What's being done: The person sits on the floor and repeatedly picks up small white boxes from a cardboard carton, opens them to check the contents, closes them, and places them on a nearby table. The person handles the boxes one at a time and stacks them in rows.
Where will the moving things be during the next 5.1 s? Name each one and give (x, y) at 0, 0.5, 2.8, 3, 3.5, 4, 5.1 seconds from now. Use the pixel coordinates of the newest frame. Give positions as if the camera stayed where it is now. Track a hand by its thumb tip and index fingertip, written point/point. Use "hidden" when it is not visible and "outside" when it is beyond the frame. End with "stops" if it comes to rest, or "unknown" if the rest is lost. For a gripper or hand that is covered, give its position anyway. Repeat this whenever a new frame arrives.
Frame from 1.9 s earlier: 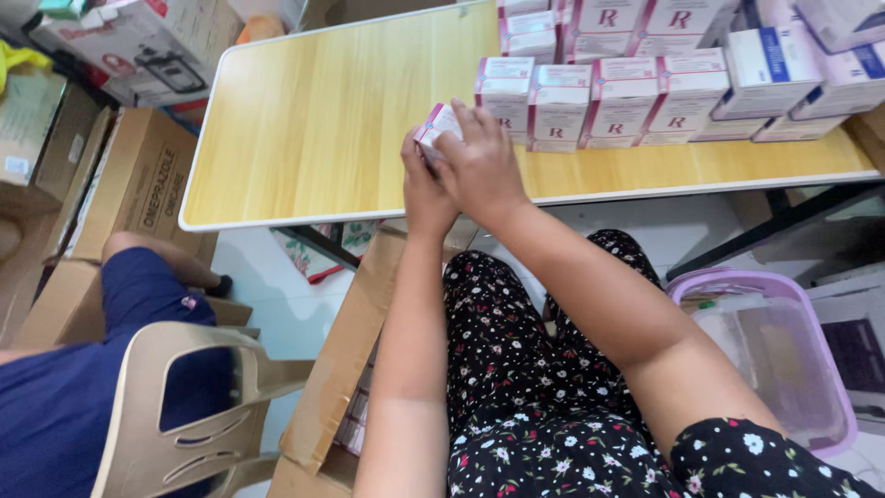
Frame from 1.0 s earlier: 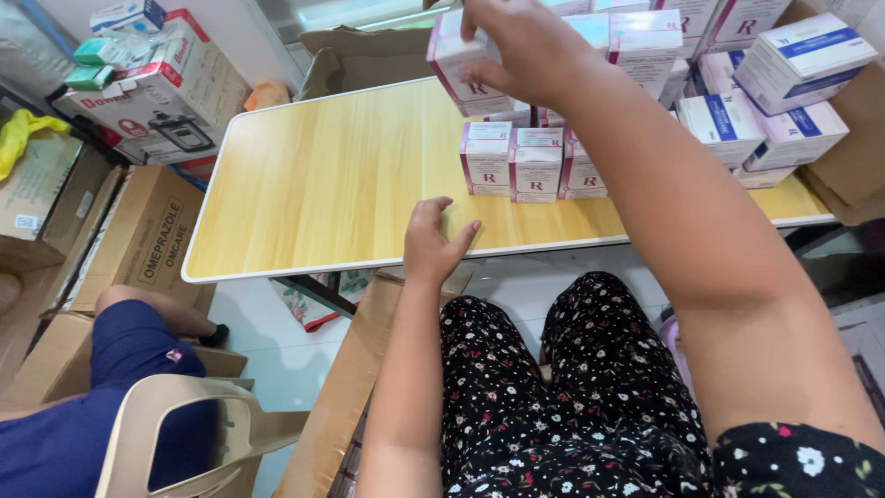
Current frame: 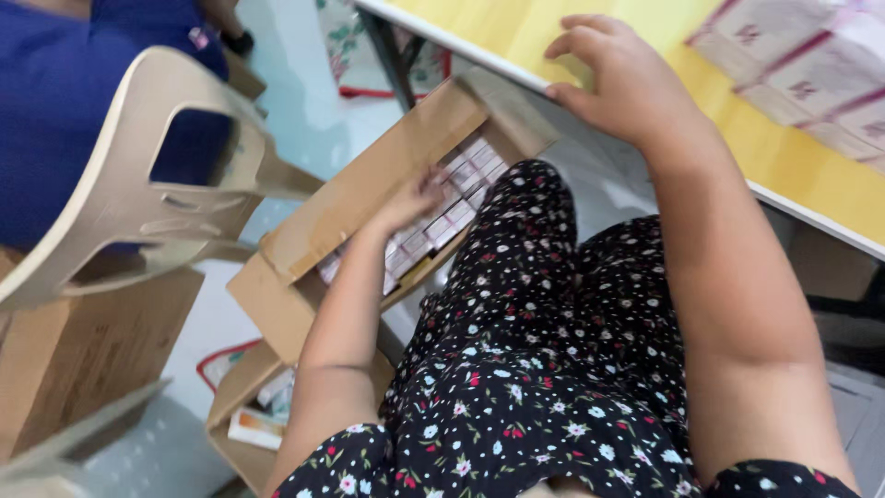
white and pink medicine box: hidden hidden hidden hidden (420, 194) (636, 1) (632, 8)
left hand: (447, 193)/(444, 181) (325, 224)/(293, 205) (394, 265)/(379, 266) (393, 270)/(376, 264) (403, 202)/(397, 175) (652, 2)/outside (611, 51)/outside

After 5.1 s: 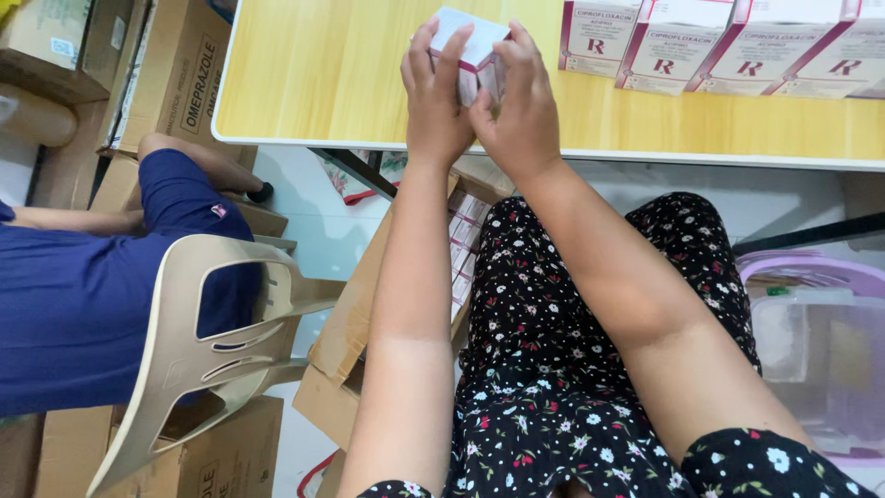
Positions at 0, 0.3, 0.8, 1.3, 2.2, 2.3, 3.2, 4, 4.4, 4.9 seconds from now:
white and pink medicine box: (467, 55) (459, 60) (448, 54) (469, 60) (435, 64) (434, 64) (460, 61) (459, 71) (442, 59) (454, 45)
left hand: (479, 88)/(464, 30) (459, 82)/(429, 28) (465, 96)/(415, 34) (468, 104)/(448, 59) (473, 79)/(380, 31) (470, 80)/(379, 28) (485, 100)/(407, 41) (487, 100)/(432, 39) (486, 91)/(393, 31) (470, 85)/(425, 35)
right hand: (488, 91)/(502, 43) (513, 78)/(530, 43) (488, 99)/(470, 51) (500, 96)/(496, 27) (500, 111)/(482, 86) (496, 110)/(479, 84) (469, 95)/(494, 32) (464, 28)/outside (451, 54)/(450, 44) (449, 83)/(450, 58)

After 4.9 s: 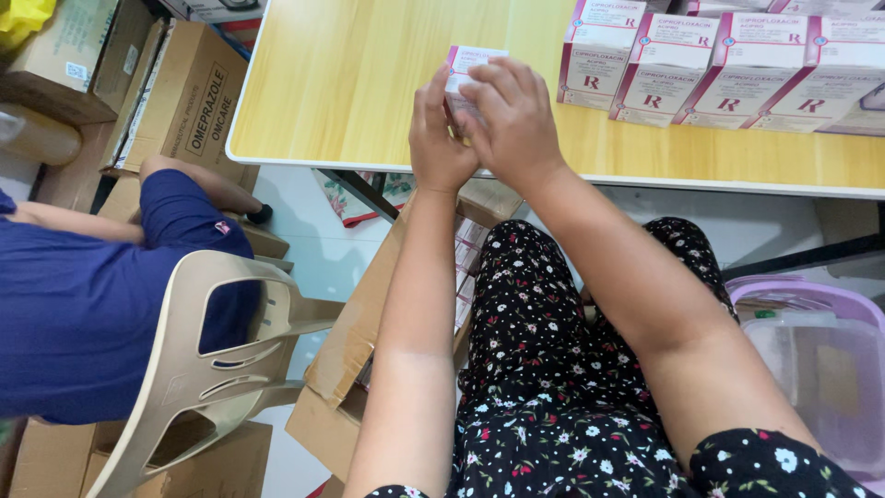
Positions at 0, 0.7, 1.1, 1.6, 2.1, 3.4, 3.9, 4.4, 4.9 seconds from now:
white and pink medicine box: (470, 77) outside outside hidden hidden hidden hidden hidden outside
white and pink medicine box: hidden hidden hidden hidden hidden hidden hidden (384, 348) (413, 142)
left hand: (482, 114)/(444, 68) (532, 6)/outside (541, 11)/outside (400, 254)/(390, 246) (378, 327)/(382, 325) (406, 357)/(373, 361) (399, 354)/(367, 354) (400, 355)/(376, 332) (429, 164)/(358, 134)
right hand: (465, 110)/(467, 88) (504, 155)/(510, 153) (501, 158)/(508, 139) (489, 157)/(489, 120) (487, 150)/(479, 112) (518, 143)/(529, 122) unknown

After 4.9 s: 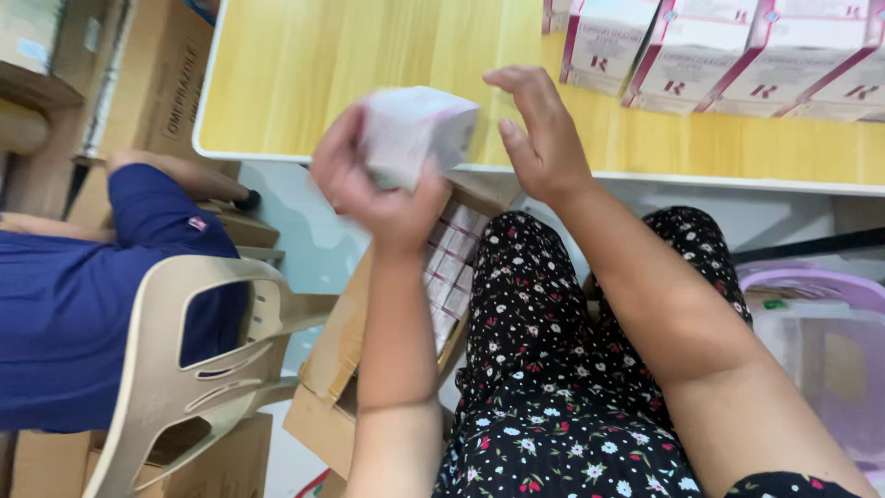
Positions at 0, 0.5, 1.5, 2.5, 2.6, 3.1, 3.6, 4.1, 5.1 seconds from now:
white and pink medicine box: (415, 136) (487, 70) (503, 93) (494, 89) (493, 90) (495, 100) (483, 82) (479, 83) (466, 74)
left hand: (433, 159)/(351, 129) (520, 104)/(456, 45) (512, 117)/(478, 56) (517, 107)/(469, 54) (517, 108)/(470, 54) (528, 121)/(461, 58) (520, 107)/(452, 56) (508, 96)/(444, 50) (499, 87)/(432, 48)
right hand: (500, 119)/(493, 78) (522, 83)/(529, 42) (552, 88)/(555, 22) (514, 108)/(521, 90) (514, 112)/(519, 72) (521, 122)/(498, 34) (514, 117)/(499, 43) (492, 128)/(493, 75) (469, 94)/(459, 64)

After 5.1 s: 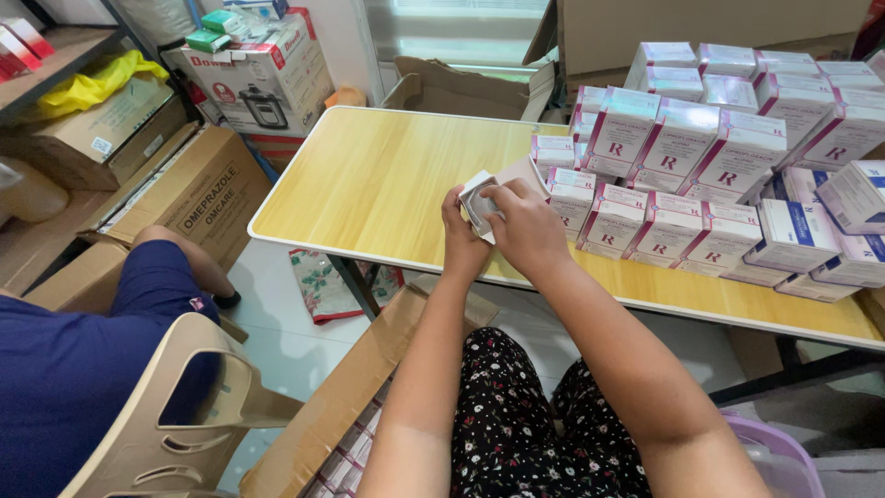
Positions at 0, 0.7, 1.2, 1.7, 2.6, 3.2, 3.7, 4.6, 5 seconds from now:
white and pink medicine box: (483, 206) (492, 198) (493, 197) (500, 217) (500, 217) (499, 210) (503, 206) (507, 202) outside
left hand: (500, 222)/(459, 188) (501, 227)/(474, 187) (503, 225)/(469, 185) (513, 234)/(486, 191) (515, 239)/(472, 192) (508, 230)/(485, 191) (502, 230)/(483, 195) (522, 215)/(459, 180) outside
right hand: (487, 215)/(484, 196) (502, 204)/(500, 183) (485, 220)/(503, 173) (495, 230)/(506, 197) (505, 207)/(508, 204) (497, 222)/(505, 218) (519, 265)/(512, 222) (562, 267)/(559, 257) (776, 268)/(799, 249)

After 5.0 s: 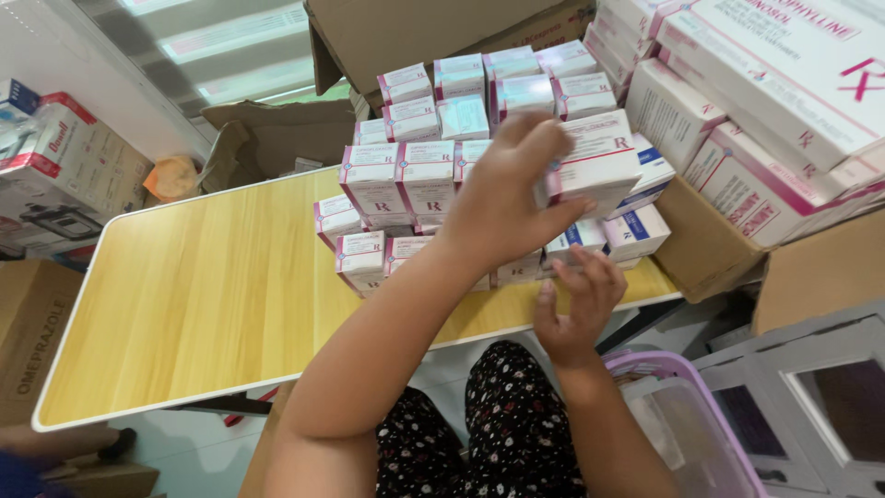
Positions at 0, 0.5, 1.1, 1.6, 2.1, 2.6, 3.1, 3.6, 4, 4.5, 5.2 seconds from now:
white and pink medicine box: (595, 162) (571, 159) (548, 169) (561, 165) (567, 170) (559, 182) (554, 172) (526, 180) hidden hidden hidden
left hand: (576, 208)/(562, 137) (542, 183)/(573, 112) (521, 168)/(548, 126) (534, 163)/(551, 123) (540, 185)/(551, 138) (538, 173)/(538, 168) (541, 197)/(546, 180) (350, 360)/(349, 356) outside outside outside
right hand: (549, 284)/(557, 265) (545, 282)/(546, 262) (546, 281)/(548, 266) (543, 281)/(547, 262) (544, 279)/(549, 264) (541, 279)/(546, 259) (536, 279)/(550, 257) (417, 337)/(412, 333) (334, 364)/(319, 347) (365, 333)/(352, 323) (350, 338)/(344, 326)

